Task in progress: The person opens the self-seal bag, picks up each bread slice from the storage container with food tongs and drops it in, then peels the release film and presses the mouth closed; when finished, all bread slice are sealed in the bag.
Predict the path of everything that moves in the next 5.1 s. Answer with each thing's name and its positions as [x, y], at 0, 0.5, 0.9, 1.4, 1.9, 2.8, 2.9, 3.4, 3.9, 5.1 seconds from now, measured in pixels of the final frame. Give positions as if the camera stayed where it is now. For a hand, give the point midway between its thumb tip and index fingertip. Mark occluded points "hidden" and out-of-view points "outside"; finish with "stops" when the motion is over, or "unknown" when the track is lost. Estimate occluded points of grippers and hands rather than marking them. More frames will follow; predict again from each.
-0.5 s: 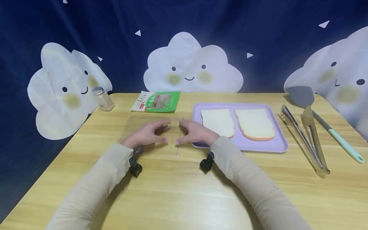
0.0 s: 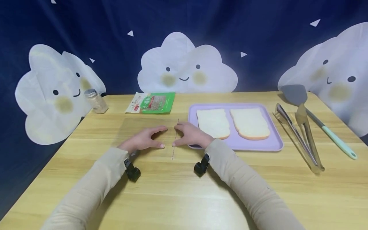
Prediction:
left hand: [165, 137] [164, 138] [162, 139] [158, 139] [155, 133] [149, 132] [149, 132] [149, 130] [152, 129] [154, 128]

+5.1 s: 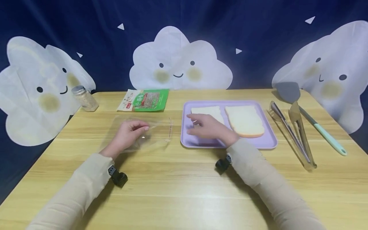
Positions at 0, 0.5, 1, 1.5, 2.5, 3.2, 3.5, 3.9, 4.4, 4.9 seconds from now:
metal food tongs: [293, 135] [293, 135] [293, 135] [297, 137] [297, 136] [298, 132] [292, 129] [272, 128] [250, 133] [242, 136]
right hand: [186, 123] [233, 114] [286, 114] [301, 121] [294, 125] [296, 121] [287, 119] [268, 120] [246, 127] [239, 129]

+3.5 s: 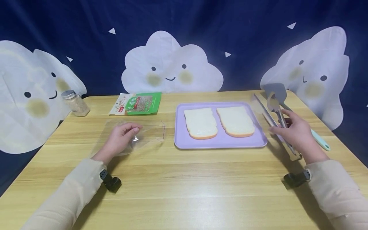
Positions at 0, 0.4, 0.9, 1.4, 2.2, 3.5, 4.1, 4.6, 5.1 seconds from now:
metal food tongs: [279, 127] [260, 126] [240, 132] [233, 134] [226, 131] [205, 128] [204, 130] [218, 127] [234, 121]
white bread slice: [201, 123] [201, 123] [201, 123] [201, 123] [194, 124] [184, 117] [183, 117] [191, 114] [204, 111]
right hand: [275, 118] [257, 120] [238, 127] [230, 129] [225, 128] [203, 126] [201, 127] [214, 124] [229, 119]

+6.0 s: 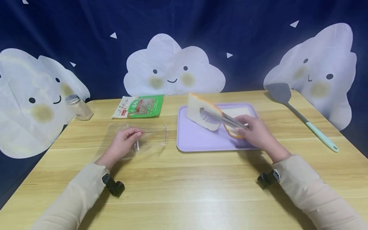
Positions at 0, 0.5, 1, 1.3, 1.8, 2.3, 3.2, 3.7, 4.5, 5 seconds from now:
metal food tongs: [235, 124] [235, 125] [229, 128] [216, 138] [207, 145] [206, 149] [197, 149] [192, 149] [186, 148] [184, 145]
white bread slice: [204, 113] [204, 113] [198, 115] [183, 129] [174, 140] [171, 146] [163, 146] [160, 148] [156, 146] [157, 141]
left hand: [141, 133] [141, 133] [143, 135] [145, 136] [146, 138] [151, 141] [148, 136] [147, 135] [150, 138] [151, 138]
right hand: [235, 125] [232, 127] [230, 132] [218, 141] [209, 147] [207, 150] [197, 151] [194, 152] [187, 151] [186, 148]

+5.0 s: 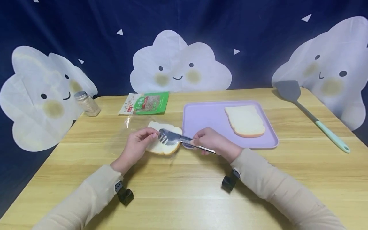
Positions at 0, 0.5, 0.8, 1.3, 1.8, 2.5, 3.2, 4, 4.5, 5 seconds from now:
clear plastic self-seal bag: [141, 139] [142, 139] [143, 139] [142, 140] [143, 138] [143, 147] [143, 144] [141, 142] [141, 143] [138, 144]
metal food tongs: [188, 142] [186, 143] [184, 142] [182, 141] [180, 138] [177, 143] [176, 143] [178, 143] [173, 142] [185, 143]
white bread slice: [162, 138] [159, 142] [159, 140] [156, 138] [156, 134] [153, 145] [151, 144] [151, 141] [148, 143] [145, 143]
left hand: [156, 135] [154, 131] [153, 131] [156, 133] [155, 134] [157, 133] [151, 130] [151, 131] [155, 132] [145, 126]
right hand: [191, 145] [187, 147] [187, 146] [185, 146] [184, 145] [183, 146] [179, 146] [179, 145] [174, 146] [187, 146]

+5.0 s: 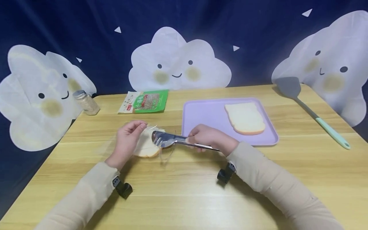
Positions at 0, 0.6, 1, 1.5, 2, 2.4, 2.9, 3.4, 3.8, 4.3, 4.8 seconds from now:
clear plastic self-seal bag: [137, 142] [140, 141] [136, 139] [139, 134] [138, 138] [139, 141] [137, 140] [138, 139] [140, 134] stops
metal food tongs: [185, 141] [182, 141] [180, 139] [180, 135] [180, 139] [182, 139] [180, 137] [181, 140] [181, 131] stops
white bread slice: [145, 142] [145, 141] [142, 137] [145, 131] [143, 134] [144, 140] [142, 138] [143, 137] [144, 131] [143, 137] [144, 134]
left hand: [145, 125] [154, 130] [143, 122] [147, 131] [145, 129] [141, 121] [145, 124] [140, 123] stops
right hand: [186, 144] [185, 145] [183, 144] [185, 139] [181, 143] [182, 143] [181, 141] [183, 143] [184, 135] stops

